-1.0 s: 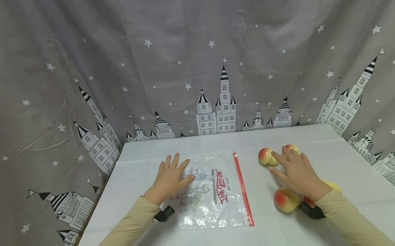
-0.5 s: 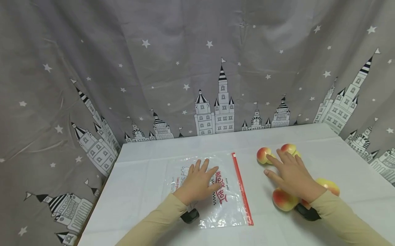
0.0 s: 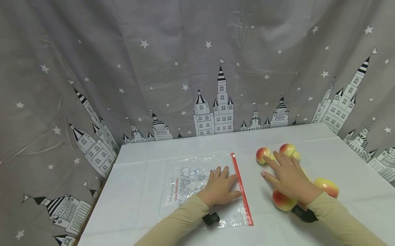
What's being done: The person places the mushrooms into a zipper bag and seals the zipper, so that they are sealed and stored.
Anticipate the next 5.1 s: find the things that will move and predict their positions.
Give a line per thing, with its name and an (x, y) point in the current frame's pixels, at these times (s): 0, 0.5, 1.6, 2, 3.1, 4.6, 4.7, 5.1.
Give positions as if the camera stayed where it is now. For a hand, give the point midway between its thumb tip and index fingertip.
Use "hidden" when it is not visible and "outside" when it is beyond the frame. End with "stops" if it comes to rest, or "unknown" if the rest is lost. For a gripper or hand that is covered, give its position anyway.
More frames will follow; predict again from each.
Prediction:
right hand: (255, 165) (253, 166) (248, 170) (241, 174) (234, 184) (229, 191) stops

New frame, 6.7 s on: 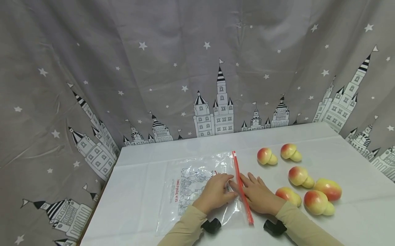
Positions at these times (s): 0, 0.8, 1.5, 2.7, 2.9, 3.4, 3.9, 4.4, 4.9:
left hand: (227, 184) (224, 177) (219, 171) (221, 177) stops
right hand: (228, 189) (231, 191) (230, 191) (231, 189) (231, 191) (234, 185) (264, 178) (267, 189) (269, 190)

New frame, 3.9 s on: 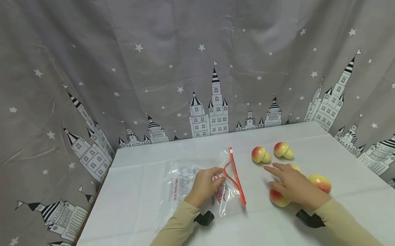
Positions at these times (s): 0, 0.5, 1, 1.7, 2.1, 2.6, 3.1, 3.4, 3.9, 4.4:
red-capped yellow toy mushroom: (281, 197) (281, 197) (281, 195) (280, 194) (281, 195) (280, 195) (260, 182) (248, 178) (238, 177) (236, 176)
right hand: (258, 175) (262, 185) (263, 187) (263, 191) (264, 194) (269, 194) (249, 180) (238, 177) (228, 177) (227, 174)

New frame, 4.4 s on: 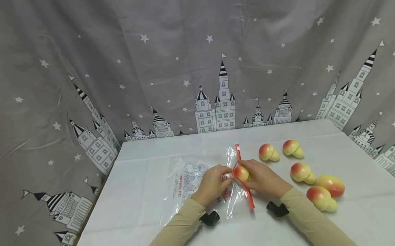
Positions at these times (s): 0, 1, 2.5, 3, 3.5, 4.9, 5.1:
red-capped yellow toy mushroom: (243, 174) (241, 173) (230, 171) (229, 172) (229, 173) (213, 164) (210, 163)
right hand: (232, 171) (234, 172) (225, 169) (226, 172) (226, 172) (220, 172) (219, 173)

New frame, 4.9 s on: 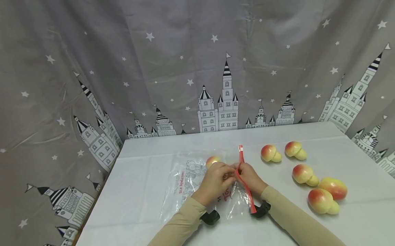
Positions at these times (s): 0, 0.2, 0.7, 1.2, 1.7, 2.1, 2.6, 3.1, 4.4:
left hand: (229, 175) (229, 175) (229, 174) (229, 173) (229, 174) (230, 176) (235, 184) (234, 183) (233, 181)
right hand: (222, 172) (221, 173) (221, 174) (223, 175) (228, 180) (230, 182) (230, 184) (231, 185) (305, 171)

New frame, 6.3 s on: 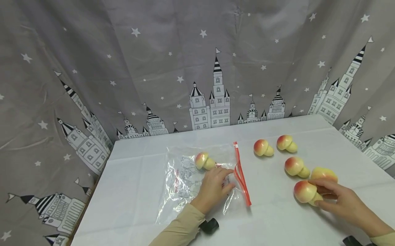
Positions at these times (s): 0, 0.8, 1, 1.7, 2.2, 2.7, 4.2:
red-capped yellow toy mushroom: (307, 193) (304, 192) (302, 192) (287, 182) (273, 178) (262, 175) (241, 172)
right hand: (303, 191) (299, 191) (297, 190) (281, 181) (268, 177) (255, 174) (234, 170)

